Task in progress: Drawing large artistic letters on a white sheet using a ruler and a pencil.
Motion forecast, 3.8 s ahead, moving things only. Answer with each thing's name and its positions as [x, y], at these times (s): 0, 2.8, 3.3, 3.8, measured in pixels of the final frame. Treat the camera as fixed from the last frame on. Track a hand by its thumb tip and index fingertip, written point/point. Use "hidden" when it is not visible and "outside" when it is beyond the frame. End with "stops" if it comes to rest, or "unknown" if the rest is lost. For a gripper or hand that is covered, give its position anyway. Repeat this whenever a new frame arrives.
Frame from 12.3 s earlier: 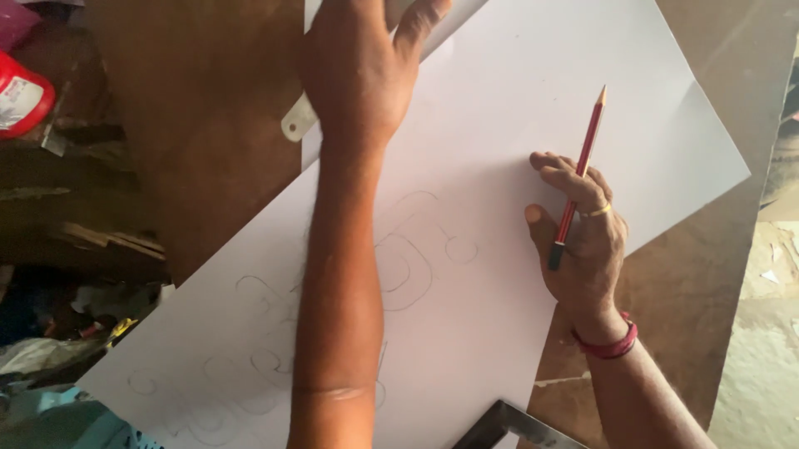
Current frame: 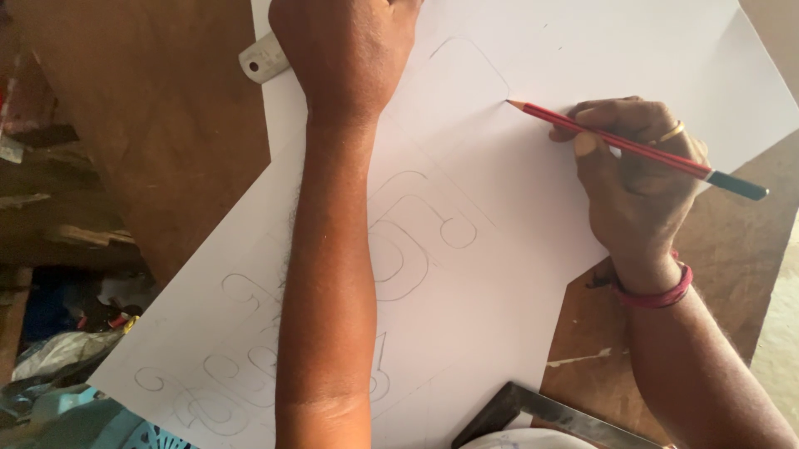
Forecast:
red pencil: [637, 150] [637, 142] [634, 130] [623, 169]
steel ruler: [277, 50] hidden hidden outside
right hand: [579, 128]/[589, 119] [577, 122]/[590, 113] [573, 114]/[588, 102] [574, 156]/[587, 141]

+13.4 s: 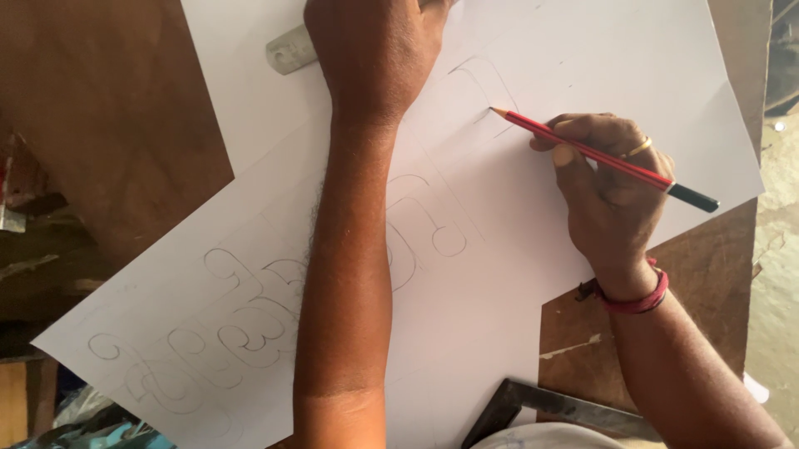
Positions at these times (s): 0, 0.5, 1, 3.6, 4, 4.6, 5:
red pencil: [604, 158] [586, 99] [580, 99] [606, 135] [596, 164] [499, 235] [491, 244]
steel ruler: hidden hidden hidden hidden outside [407, 33] [341, 293]
right hand: [555, 144]/[560, 140] [532, 86]/[542, 73] [525, 87]/[537, 74] [559, 122]/[565, 110] [552, 164]/[554, 154] [468, 252]/[469, 213] [463, 258]/[461, 224]

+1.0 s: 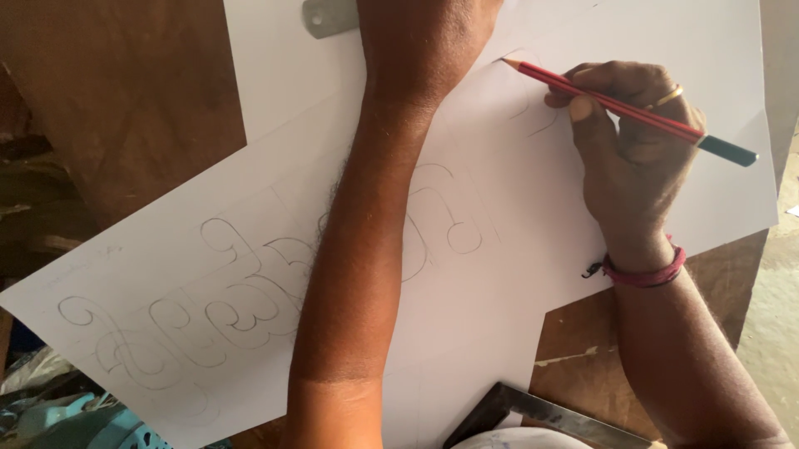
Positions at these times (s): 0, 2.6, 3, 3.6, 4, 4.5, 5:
red pencil: [629, 111] [648, 150] [632, 179] [522, 242] [513, 251] [539, 243] [624, 203]
steel ruler: hidden hidden outside [459, 26] [354, 287] [384, 322] [453, 224]
right hand: [574, 94]/[586, 82] [601, 133]/[608, 122] [586, 175]/[590, 166] [487, 256]/[495, 217] [482, 262]/[486, 227] [501, 254]/[509, 219] [556, 220]/[591, 174]

